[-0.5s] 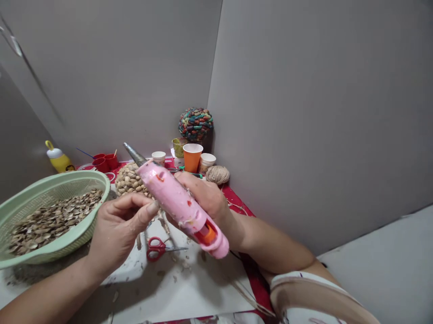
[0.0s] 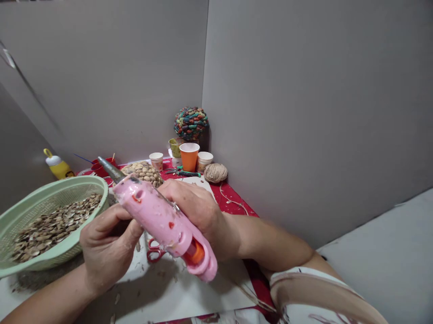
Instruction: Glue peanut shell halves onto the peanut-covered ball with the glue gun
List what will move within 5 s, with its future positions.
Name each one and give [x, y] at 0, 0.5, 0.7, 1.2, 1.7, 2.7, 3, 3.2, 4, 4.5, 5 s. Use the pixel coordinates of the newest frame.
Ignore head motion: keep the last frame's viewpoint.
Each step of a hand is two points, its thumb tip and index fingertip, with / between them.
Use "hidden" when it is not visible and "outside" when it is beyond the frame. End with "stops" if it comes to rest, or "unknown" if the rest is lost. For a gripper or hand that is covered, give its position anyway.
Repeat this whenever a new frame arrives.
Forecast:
pink hot glue gun: [164, 223] [181, 166] [185, 173] [173, 193] [167, 179] [173, 173] [172, 178] [173, 181] [187, 175] [157, 210] [158, 201]
peanut shell half: hidden hidden [149, 197] [152, 200] hidden hidden [149, 204] [154, 209] hidden hidden hidden
right hand: [154, 224]/[156, 218] [156, 182]/[163, 185] [154, 196]/[155, 190] [157, 200]/[163, 196] [162, 186]/[166, 185] [156, 188]/[166, 185] [153, 198]/[156, 194] [152, 204]/[158, 206] [157, 195]/[154, 192] [146, 221]/[155, 208] [143, 216]/[152, 208]

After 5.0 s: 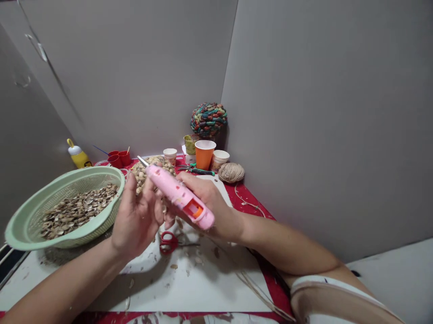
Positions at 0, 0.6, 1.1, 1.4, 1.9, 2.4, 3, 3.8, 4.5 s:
pink hot glue gun: [179, 194] [205, 169] [202, 172] [222, 170] [197, 199] [191, 204] stops
peanut shell half: hidden [175, 199] [177, 201] [160, 187] [140, 168] stops
left hand: [137, 168]/[170, 168] [172, 196]/[170, 192] [175, 197]/[172, 188] [158, 186]/[154, 175] [140, 172]/[129, 160] [144, 170]/[129, 158] [145, 171]/[130, 159] [145, 172]/[129, 160] [141, 171]/[128, 157]
right hand: [164, 208]/[173, 201] [175, 192]/[185, 185] [172, 190]/[184, 183] [186, 181]/[196, 182] [175, 205]/[190, 198] [176, 209]/[193, 204] [176, 206]/[195, 204] [179, 206]/[195, 204] [179, 204]/[197, 204]

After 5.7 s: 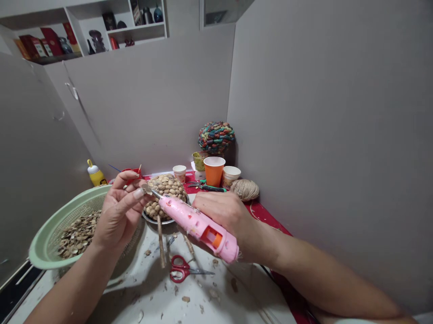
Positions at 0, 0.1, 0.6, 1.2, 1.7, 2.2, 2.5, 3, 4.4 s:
pink hot glue gun: [198, 227] [197, 227] [198, 229] [196, 226] [196, 228] [195, 227] [196, 223] hidden [191, 183]
peanut shell half: [146, 188] [146, 188] [146, 187] [148, 188] [147, 187] [145, 185] [143, 187] [139, 194] hidden
left hand: [145, 190]/[136, 177] [145, 190]/[136, 176] [145, 189]/[136, 176] [153, 193]/[141, 178] [148, 190]/[137, 177] [147, 187]/[137, 176] [141, 188]/[136, 176] [141, 195]/[134, 183] [163, 209]/[168, 202]
right hand: [188, 231]/[210, 230] [188, 230]/[210, 228] [186, 230]/[208, 230] [185, 225]/[207, 228] [187, 227]/[206, 228] [188, 225]/[207, 228] [188, 219]/[206, 223] unknown

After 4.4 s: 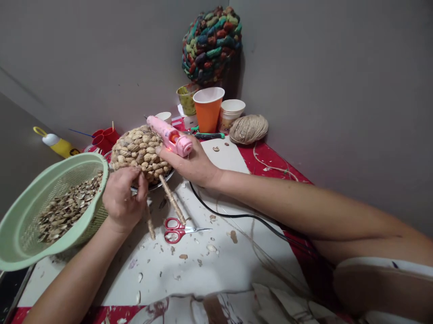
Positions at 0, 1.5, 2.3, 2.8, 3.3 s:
pink hot glue gun: [169, 136] [155, 162] [161, 162] [158, 165] [160, 161]
left hand: [141, 178]/[141, 170] [146, 174]/[118, 144] [146, 173]/[115, 145] [145, 173]/[115, 145] [126, 175]/[115, 158]
right hand: [157, 151]/[172, 154] [150, 175]/[159, 167] [155, 173]/[163, 168] [152, 175]/[161, 170] [154, 172]/[164, 168]

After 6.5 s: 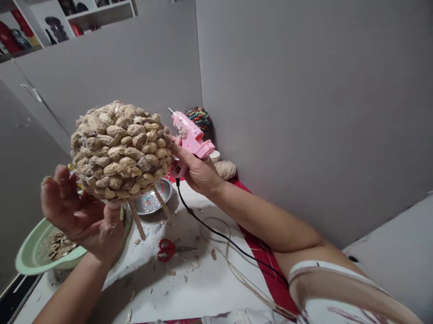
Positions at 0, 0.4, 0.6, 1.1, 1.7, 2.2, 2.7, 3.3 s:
pink hot glue gun: [191, 137] [188, 139] [188, 139] [185, 141] [186, 147] [183, 149] [184, 152] [186, 148]
peanut-covered ball with two stick legs: [122, 150] [126, 156] [130, 159] [135, 158] [136, 156] [129, 162] [102, 153] [122, 157]
left hand: [122, 200]/[62, 184] [107, 198]/[125, 166] [115, 198]/[135, 172] [119, 197]/[134, 171] [162, 199]/[154, 189] [163, 198]/[160, 193] [148, 189]/[146, 184] [151, 191]/[155, 188]
right hand: [169, 144]/[161, 145] [168, 148]/[160, 149] [166, 150]/[159, 149] [166, 144]/[162, 138] [172, 140]/[168, 136] [168, 146]/[165, 141] [168, 143]/[172, 149] [168, 141]/[171, 150]

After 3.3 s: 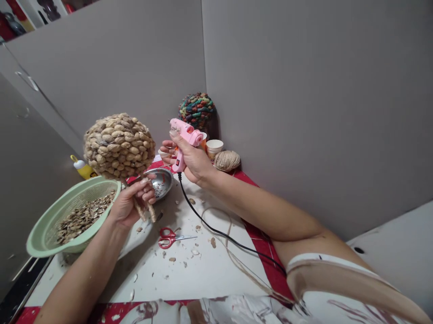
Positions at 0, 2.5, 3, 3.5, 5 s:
pink hot glue gun: [185, 137] hidden [190, 170] [193, 167] [194, 168]
peanut-covered ball with two stick legs: [119, 147] [151, 182] [151, 182] [149, 181] [119, 160]
left hand: [149, 181]/[154, 178] [137, 215]/[141, 222] [129, 194]/[154, 206] [152, 199]/[159, 191] [150, 195]/[149, 202]

